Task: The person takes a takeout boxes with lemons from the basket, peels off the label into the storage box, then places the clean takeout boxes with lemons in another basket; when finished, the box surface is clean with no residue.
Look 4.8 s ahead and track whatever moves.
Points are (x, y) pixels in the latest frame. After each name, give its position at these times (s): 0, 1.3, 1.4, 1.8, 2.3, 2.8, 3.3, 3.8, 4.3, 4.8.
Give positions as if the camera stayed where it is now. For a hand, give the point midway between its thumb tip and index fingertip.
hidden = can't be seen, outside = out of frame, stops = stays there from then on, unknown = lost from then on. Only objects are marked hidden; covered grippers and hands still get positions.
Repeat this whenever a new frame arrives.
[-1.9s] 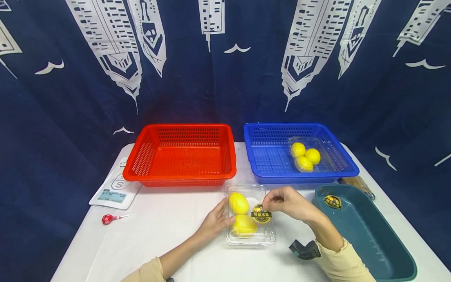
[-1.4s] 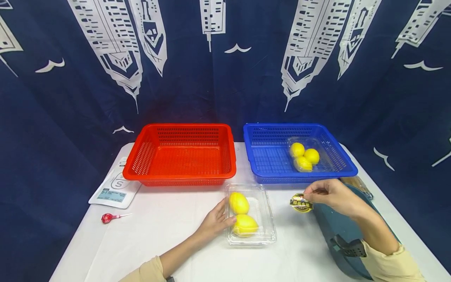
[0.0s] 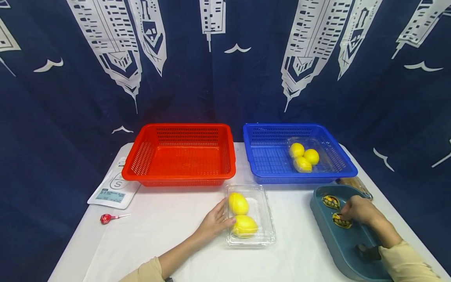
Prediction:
right hand: (347, 216) (350, 208) (348, 206) (331, 202) (306, 209) (280, 212) (268, 207) (266, 206) (265, 208) (263, 212)

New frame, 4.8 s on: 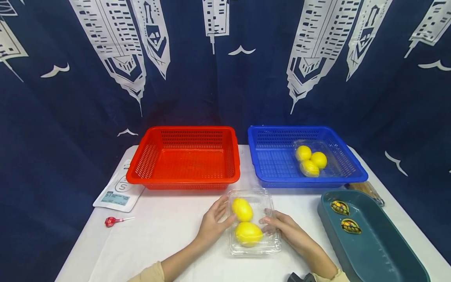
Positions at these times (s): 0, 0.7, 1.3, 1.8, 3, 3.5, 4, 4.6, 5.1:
clear takeout box with two lemons: (254, 222) (254, 223) (254, 224) (255, 223) (254, 224) (266, 234) (281, 235) (292, 217) (295, 187)
left hand: (235, 205) (269, 184) (269, 169) (269, 164) stops
right hand: (268, 218) (271, 214) (272, 214) (272, 215) (273, 218) (284, 227) (300, 225) (309, 205) (311, 177)

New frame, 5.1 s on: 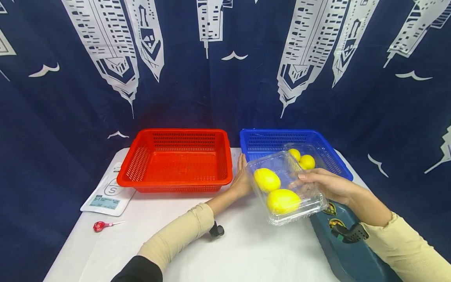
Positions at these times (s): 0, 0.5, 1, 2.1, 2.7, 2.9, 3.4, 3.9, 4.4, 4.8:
clear takeout box with two lemons: (285, 187) (285, 165) (281, 150) (270, 148) (267, 153) (267, 156) stops
right hand: (301, 177) (301, 156) (297, 140) (288, 141) (277, 148) (277, 150) (277, 154) stops

